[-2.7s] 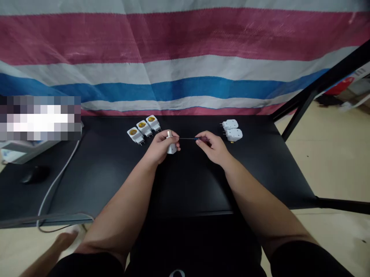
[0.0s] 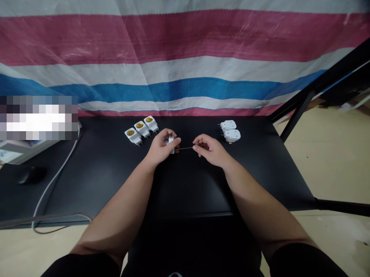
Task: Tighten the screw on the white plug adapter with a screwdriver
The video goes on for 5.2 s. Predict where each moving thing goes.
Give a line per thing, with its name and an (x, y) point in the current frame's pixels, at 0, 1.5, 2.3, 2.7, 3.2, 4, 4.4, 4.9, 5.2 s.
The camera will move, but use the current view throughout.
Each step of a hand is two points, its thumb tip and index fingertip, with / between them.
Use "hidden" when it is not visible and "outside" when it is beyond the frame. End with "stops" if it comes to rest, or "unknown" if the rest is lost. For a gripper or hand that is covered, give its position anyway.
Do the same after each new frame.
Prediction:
left hand: (183, 140)/(175, 138) (180, 147)/(173, 136) (181, 147)/(174, 137) (180, 147)/(174, 137) (181, 147)/(174, 137) (167, 128)/(166, 131) (175, 136)/(172, 135) (179, 139)/(174, 137) (179, 140)/(175, 137)
right hand: (193, 147)/(194, 145) (194, 146)/(193, 144) (193, 149)/(194, 147) (194, 149)/(194, 145) (191, 149)/(195, 144) (190, 148)/(190, 154) (188, 150)/(191, 158) (188, 153)/(193, 153) (188, 149)/(191, 153)

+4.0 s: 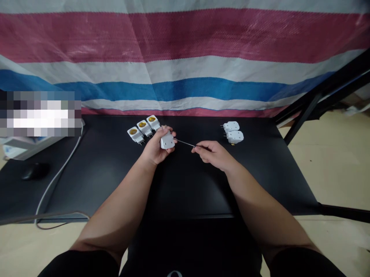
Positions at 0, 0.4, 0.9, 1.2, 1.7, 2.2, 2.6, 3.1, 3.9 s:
left hand: (170, 127)/(168, 130) (178, 135)/(175, 134) (181, 138)/(177, 136) (182, 139)/(178, 136) (180, 137)/(176, 134) (179, 135)/(175, 134) (178, 134)/(173, 134) stops

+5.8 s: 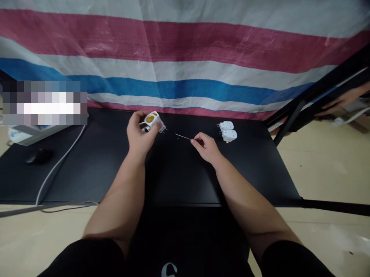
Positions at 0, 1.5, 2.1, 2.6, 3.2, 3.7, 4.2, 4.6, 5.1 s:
white plug adapter with bulb socket: (153, 122) (167, 138) (170, 139) (174, 142) (177, 145) (174, 141) (156, 132) (161, 135) (163, 137)
left hand: (159, 124)/(150, 117) (164, 130)/(172, 132) (166, 132)/(174, 133) (173, 140)/(175, 136) (177, 143)/(182, 141) (174, 135)/(179, 136) (154, 123)/(160, 126) (160, 128)/(164, 129) (165, 131)/(168, 132)
right hand: (191, 140)/(194, 144) (201, 140)/(191, 142) (204, 145)/(196, 145) (192, 145)/(193, 145) (181, 148)/(187, 147) (187, 146)/(192, 144) (196, 138)/(194, 139) (192, 143)/(191, 140) (192, 142)/(190, 140)

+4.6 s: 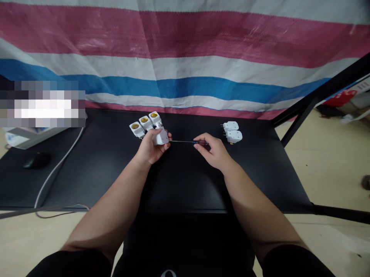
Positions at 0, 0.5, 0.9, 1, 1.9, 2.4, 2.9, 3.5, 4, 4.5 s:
left hand: (161, 130)/(165, 130) (166, 133)/(169, 134) (169, 134)/(168, 135) (170, 135)/(167, 135) (169, 136)/(166, 134) (171, 138)/(167, 135) (170, 138)/(167, 135) (170, 137)/(167, 135) (170, 136)/(167, 135) (166, 133)/(167, 133)
right hand: (195, 145)/(194, 143) (195, 144)/(193, 142) (192, 143)/(196, 149) (192, 145)/(194, 146) (191, 142)/(196, 150) (193, 142)/(196, 145) (191, 144)/(196, 148) (191, 144)/(193, 148) (191, 146)/(194, 145) (192, 147)/(195, 145)

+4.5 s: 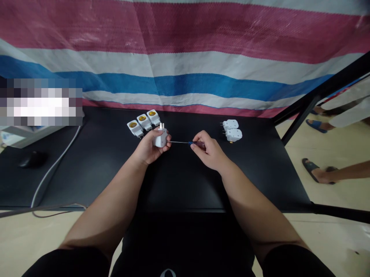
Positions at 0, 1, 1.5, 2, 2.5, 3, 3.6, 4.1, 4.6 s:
white plug adapter with bulb socket: (160, 138) (161, 138) (160, 138) (161, 140) (163, 142) (166, 144) (163, 140) (166, 139) (154, 139)
small screwdriver with red and blue handle: (188, 142) (188, 142) (188, 142) (188, 142) (190, 145) (192, 146) (187, 146) (195, 138) (192, 140)
left hand: (163, 132)/(165, 132) (163, 132)/(163, 132) (160, 130)/(164, 132) (169, 135)/(161, 134) (171, 137)/(163, 136) (175, 138)/(168, 138) (168, 132)/(164, 134) (165, 128)/(168, 133) (161, 143)/(151, 132)
right hand: (190, 146)/(194, 144) (190, 145)/(191, 144) (191, 144)/(192, 144) (190, 144)/(194, 145) (193, 137)/(196, 150) (193, 136)/(198, 147) (186, 149)/(191, 148) (197, 134)/(202, 143) (192, 141)/(197, 143)

